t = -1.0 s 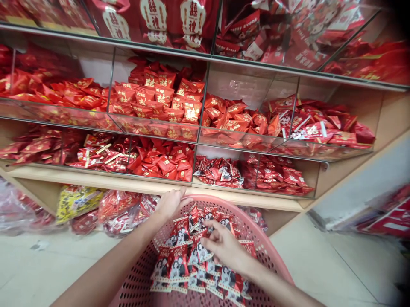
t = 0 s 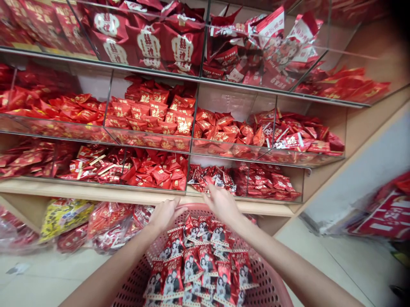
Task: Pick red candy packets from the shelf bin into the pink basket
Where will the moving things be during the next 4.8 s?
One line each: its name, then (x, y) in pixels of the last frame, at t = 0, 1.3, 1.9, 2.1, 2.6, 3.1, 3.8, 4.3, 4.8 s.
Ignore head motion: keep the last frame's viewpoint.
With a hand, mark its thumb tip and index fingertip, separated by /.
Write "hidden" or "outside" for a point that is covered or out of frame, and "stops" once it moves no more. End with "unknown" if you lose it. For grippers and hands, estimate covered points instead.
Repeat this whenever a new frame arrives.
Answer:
pink perforated plastic basket: (201, 273) (199, 261) (200, 270) (193, 275) (193, 277) (193, 285) (197, 279) (197, 272) (197, 269)
red candy packet with couple picture: (210, 182) (214, 213) (209, 227) (209, 226) (196, 234) (171, 259) (155, 263) (154, 269) (154, 269)
right hand: (204, 195)/(205, 193) (216, 203)/(206, 208) (216, 211)/(199, 217) (214, 213)/(202, 218) (203, 233)/(198, 221) (170, 261)/(167, 241) (151, 274)/(153, 251) (203, 185)/(200, 184) (200, 181)/(198, 184)

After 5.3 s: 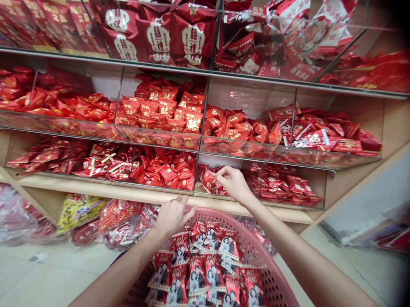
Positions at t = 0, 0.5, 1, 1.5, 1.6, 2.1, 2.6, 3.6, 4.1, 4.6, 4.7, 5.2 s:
red candy packet with couple picture: (211, 181) (193, 202) (174, 236) (184, 249) (182, 249) (173, 271) (180, 267) stops
left hand: (194, 207)/(186, 206) (200, 206)/(199, 196) (178, 222)/(189, 232) (185, 261)/(183, 250) (180, 245)/(173, 249) (182, 255)/(164, 265) (179, 245)/(174, 253) (239, 175)/(237, 169) (229, 176)/(223, 173) unknown
right hand: (217, 177)/(217, 180) (203, 195)/(204, 202) (208, 212)/(207, 217) (189, 245)/(196, 256) (190, 249)/(195, 261) (202, 272)/(206, 278) (214, 259)/(216, 270) (220, 258)/(217, 268) (219, 260)/(215, 269) stops

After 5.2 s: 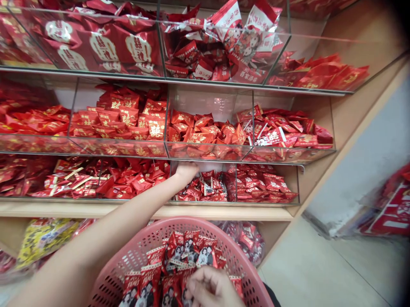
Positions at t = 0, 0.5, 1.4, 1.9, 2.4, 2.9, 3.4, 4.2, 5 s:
red candy packet with couple picture: hidden (200, 185) (194, 216) (190, 248) (184, 249) (188, 264) (188, 291) (188, 291) hidden
left hand: (194, 175)/(193, 172) (190, 195)/(197, 188) (191, 206)/(202, 218) (190, 245)/(189, 250) (180, 248)/(178, 268) (188, 263)/(187, 251) (159, 246)/(162, 242) (191, 292)/(198, 268) (183, 263)/(190, 249)
right hand: (189, 280)/(187, 292) (187, 283)/(188, 294) (206, 251)/(201, 249) (198, 234)/(197, 244) (198, 228)/(192, 232) (194, 240)/(193, 252) (211, 299)/(209, 292) outside outside/(211, 296)

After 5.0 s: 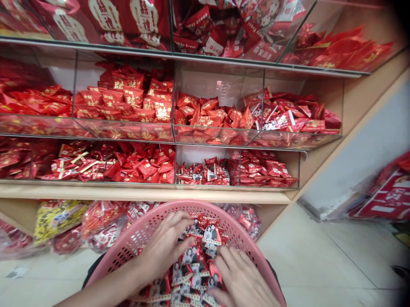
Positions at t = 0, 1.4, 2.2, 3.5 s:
red candy packet with couple picture: hidden (207, 184) (221, 230) (243, 261)
left hand: (191, 237)/(196, 225) (190, 196)/(189, 184) (229, 230)/(225, 219) (247, 278)/(245, 242)
right hand: (211, 281)/(215, 263) (218, 171)/(216, 177) (229, 220)/(232, 232) (250, 249)/(244, 243)

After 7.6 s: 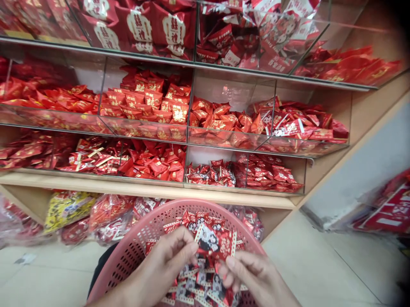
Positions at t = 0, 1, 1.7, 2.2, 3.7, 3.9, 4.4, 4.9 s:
pink perforated plastic basket: (184, 271) (184, 271) (184, 271) (184, 271) (184, 271) (184, 271) (189, 260) (187, 263)
red candy packet with couple picture: (215, 241) (230, 272) (229, 269) (232, 276) (224, 274) stops
red candy packet with couple picture: hidden hidden hidden hidden hidden hidden (209, 178) (201, 177)
left hand: (196, 248)/(192, 262) (176, 248)/(180, 250) (225, 291)/(227, 278) (230, 296)/(234, 278) (185, 219)/(187, 219) (186, 228)/(192, 222) (150, 207)/(153, 211) (151, 216)/(152, 219)
right hand: (226, 262)/(221, 285) (236, 254)/(252, 274) (228, 250)/(240, 261) (231, 252)/(232, 257) (225, 233)/(218, 222) (225, 232)/(219, 223) (210, 182)/(207, 180) (200, 174)/(199, 178)

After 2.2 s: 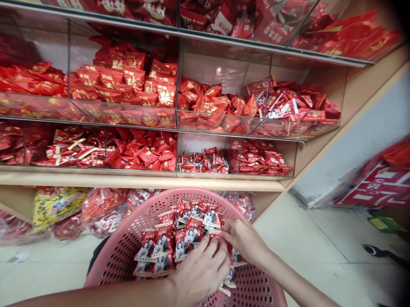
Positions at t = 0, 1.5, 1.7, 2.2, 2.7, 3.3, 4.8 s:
pink perforated plastic basket: (187, 262) (187, 262) (187, 262) (184, 243) (182, 247) (181, 252) (175, 250)
red candy packet with couple picture: hidden hidden hidden (202, 165) (193, 164) (173, 210) (163, 212)
left hand: (224, 270)/(228, 255) (179, 206)/(181, 206) (181, 214)/(186, 209) (142, 197)/(146, 200) (144, 206)/(146, 209) (141, 202)/(141, 205) (142, 205)/(141, 209)
right hand: (225, 232)/(226, 236) (218, 216)/(212, 206) (219, 215)/(213, 207) (203, 169)/(200, 167) (193, 162)/(192, 165) (182, 212)/(178, 217) (161, 199)/(162, 205)

